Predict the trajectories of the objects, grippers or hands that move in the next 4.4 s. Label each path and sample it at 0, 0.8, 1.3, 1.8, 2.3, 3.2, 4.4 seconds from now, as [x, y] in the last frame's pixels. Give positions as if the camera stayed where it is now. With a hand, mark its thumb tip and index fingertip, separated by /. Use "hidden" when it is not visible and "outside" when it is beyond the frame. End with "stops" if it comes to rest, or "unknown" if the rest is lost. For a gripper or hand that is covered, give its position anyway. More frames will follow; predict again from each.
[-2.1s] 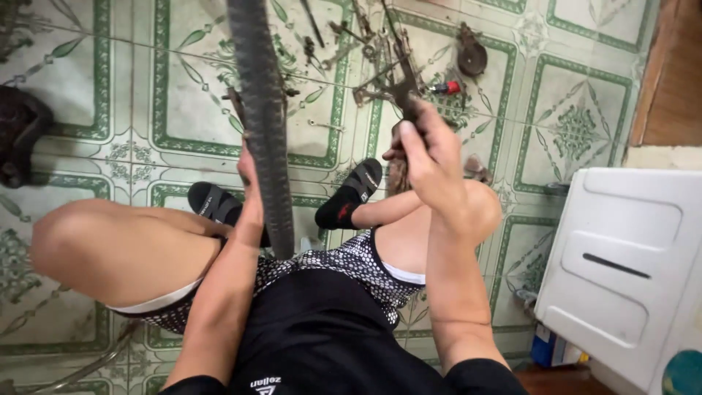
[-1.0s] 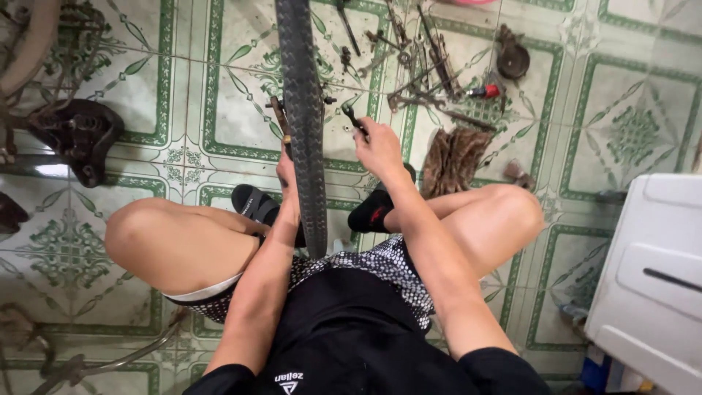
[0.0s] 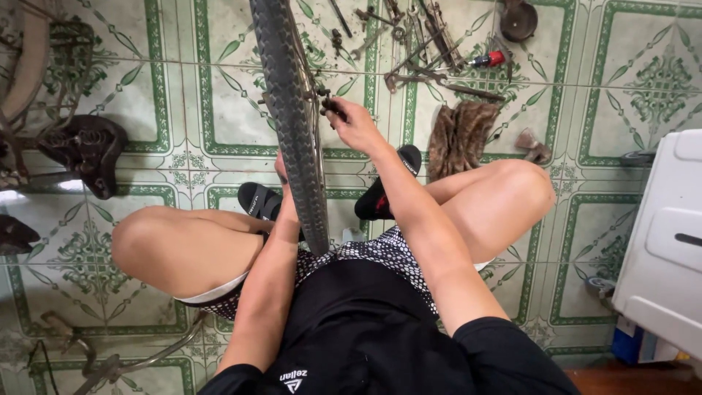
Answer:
bicycle wheel with black tire: [293, 115] [287, 111] [284, 115] [297, 118] [317, 116] [321, 112] [290, 115]
dark open-end wrench: [335, 109] [328, 96] [326, 90] [355, 109] [348, 116] [347, 118] [325, 117]
rusty locking pliers: hidden hidden hidden [273, 114] [288, 127] [292, 127] [269, 116]
left hand: [292, 145]/[301, 144] [282, 153]/[292, 154] [308, 155]/[311, 160] [300, 144]/[299, 139] [302, 149]/[292, 135] [309, 148]/[296, 135] [296, 143]/[297, 132]
right hand: [328, 114]/[325, 104] [328, 100]/[320, 86] [330, 96]/[314, 73] [351, 116]/[356, 110] [342, 117]/[346, 111] [342, 116]/[347, 114] [322, 127]/[323, 106]

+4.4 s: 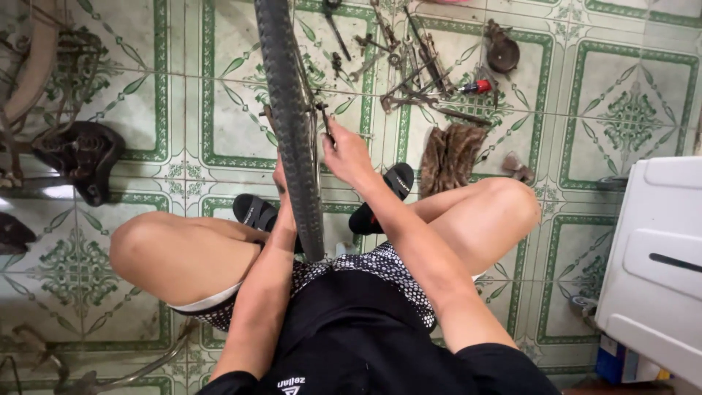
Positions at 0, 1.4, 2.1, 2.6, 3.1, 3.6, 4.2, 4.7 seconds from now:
dark open-end wrench: [327, 125] [325, 111] [321, 109] [353, 123] [348, 113] [342, 113] [324, 117] [326, 131]
rusty locking pliers: [271, 123] hidden hidden [270, 132] [276, 133] [279, 135] [273, 124] hidden
left hand: [296, 151]/[298, 140] [291, 165]/[293, 172] [287, 164]/[293, 174] [285, 156]/[292, 147] [307, 161]/[297, 152] [311, 162]/[300, 153] [305, 162]/[304, 156] [296, 167]/[301, 168]
right hand: [324, 134]/[326, 115] [322, 114]/[317, 93] [320, 114]/[316, 101] [348, 121]/[352, 119] [338, 116]/[347, 116] [331, 112]/[340, 118] [332, 134]/[337, 132] [325, 144]/[328, 138]

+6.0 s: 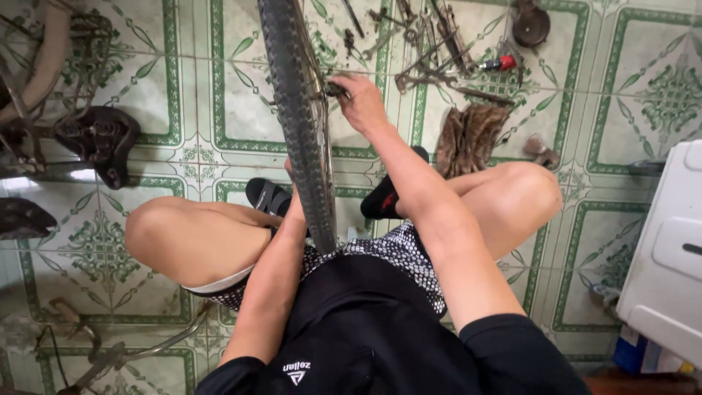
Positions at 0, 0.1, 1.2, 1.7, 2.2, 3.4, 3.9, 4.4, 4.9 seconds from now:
bicycle wheel with black tire: [301, 115] [300, 115] [301, 121] [289, 114] [292, 118] [317, 126] [317, 128] [306, 128] [297, 123]
dark open-end wrench: [338, 90] [335, 95] [359, 118] [343, 101] [338, 95] [364, 119] [354, 113] [337, 122] [335, 119]
rusty locking pliers: hidden hidden [277, 109] hidden hidden [293, 131] [293, 131] [282, 127] hidden
left hand: [310, 151]/[312, 153] [308, 150]/[311, 145] [304, 144]/[309, 142] [318, 145]/[313, 149] [304, 118]/[292, 115] [314, 148]/[308, 139] [320, 150]/[309, 140] [312, 149]/[305, 140] [305, 155]/[310, 163]
right hand: [336, 98]/[328, 83] [337, 99]/[329, 83] [355, 125]/[358, 115] [337, 109]/[337, 101] [342, 99]/[337, 85] [359, 122]/[367, 118] [355, 116]/[360, 114] [339, 128]/[348, 126] [333, 125]/[335, 111]

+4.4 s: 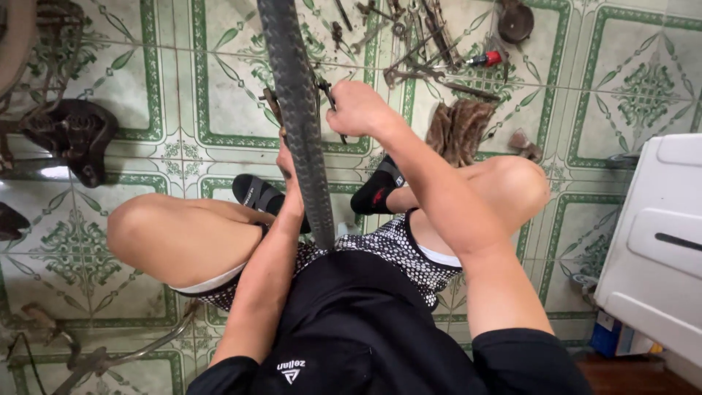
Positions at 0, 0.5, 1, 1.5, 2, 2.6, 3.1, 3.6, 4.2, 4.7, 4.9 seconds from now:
bicycle wheel with black tire: [299, 114] [290, 110] [291, 108] [289, 107] [315, 114] [320, 117] [313, 117] [301, 98] [284, 97] [289, 102] [291, 108]
dark open-end wrench: [332, 108] [330, 104] [332, 83] [332, 84] [362, 105] [354, 100] [335, 88] [341, 103] [335, 84] [350, 85] [361, 103]
rusty locking pliers: [275, 113] hidden hidden hidden [288, 121] [292, 123] [288, 117] hidden hidden hidden hidden
left hand: [306, 137]/[299, 127] [299, 143]/[303, 151] [296, 141]/[302, 144] [291, 145]/[301, 148] [298, 137]/[303, 134] [304, 142]/[297, 132] [313, 139]/[303, 129] [312, 136]/[311, 127] [296, 144]/[302, 141] [301, 136]/[301, 138] [298, 137]/[304, 135]
right hand: [334, 114]/[344, 112] [329, 110]/[330, 96] [333, 87]/[328, 66] [334, 90]/[328, 73] [361, 108]/[362, 104] [356, 96]/[358, 95] [354, 98]/[358, 96] [337, 114]/[341, 98] [334, 90]/[328, 72] [345, 88]/[344, 83] [356, 107]/[360, 102]

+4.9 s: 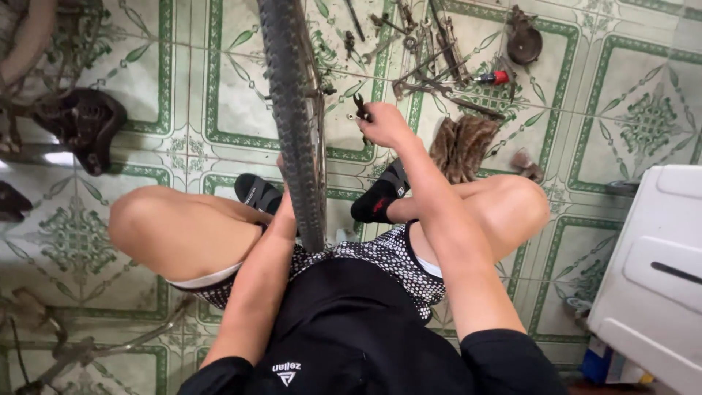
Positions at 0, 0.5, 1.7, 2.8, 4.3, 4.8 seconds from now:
bicycle wheel with black tire: [294, 115] [315, 124] [305, 120] [272, 71] [311, 122] [322, 124]
dark open-end wrench: [363, 115] [367, 119] [347, 104] hidden [370, 114] [357, 107]
left hand: [299, 144]/[305, 142] [310, 143]/[305, 132] [310, 151]/[308, 148] [362, 128]/[367, 129] [312, 143]/[301, 131] [299, 143]/[297, 137]
right hand: [358, 119]/[362, 114] [362, 121]/[366, 118] [352, 105]/[358, 103] [332, 116]/[336, 108] [364, 117]/[367, 109] [356, 106]/[359, 101]

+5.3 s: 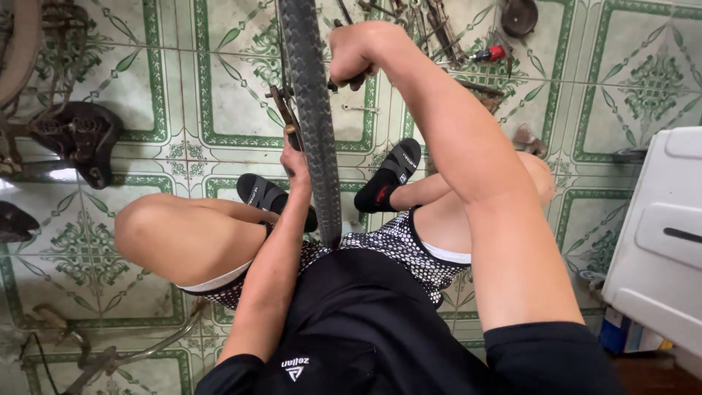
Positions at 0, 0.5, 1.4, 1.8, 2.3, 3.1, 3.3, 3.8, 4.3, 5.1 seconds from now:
bicycle wheel with black tire: [313, 112] [304, 111] [294, 111] [298, 108] [298, 112] [305, 112] [304, 111] [305, 107] [304, 106] [283, 104]
dark open-end wrench: [349, 80] [346, 92] [329, 101] [329, 83] [331, 87] [348, 79] [346, 83] [350, 79] [346, 99] [329, 103]
rusty locking pliers: [286, 117] [281, 112] [269, 104] [274, 102] [275, 110] [280, 114] [280, 116] [284, 118] [282, 117] hidden
left hand: [305, 137]/[297, 128] [308, 135]/[300, 128] [290, 133]/[294, 121] [297, 132]/[295, 120] [301, 133]/[294, 123] [307, 136]/[295, 124] [306, 138]/[296, 128] [310, 138]/[298, 127] [308, 139]/[298, 130] [298, 145]/[300, 152]
right hand: [341, 83]/[350, 85] [336, 86]/[345, 87] [322, 104]/[325, 90] [321, 88]/[323, 75] [326, 93]/[326, 81] [352, 87]/[353, 82] [348, 87]/[350, 83] [342, 82]/[353, 84] [339, 90]/[346, 89] [325, 112]/[328, 108]

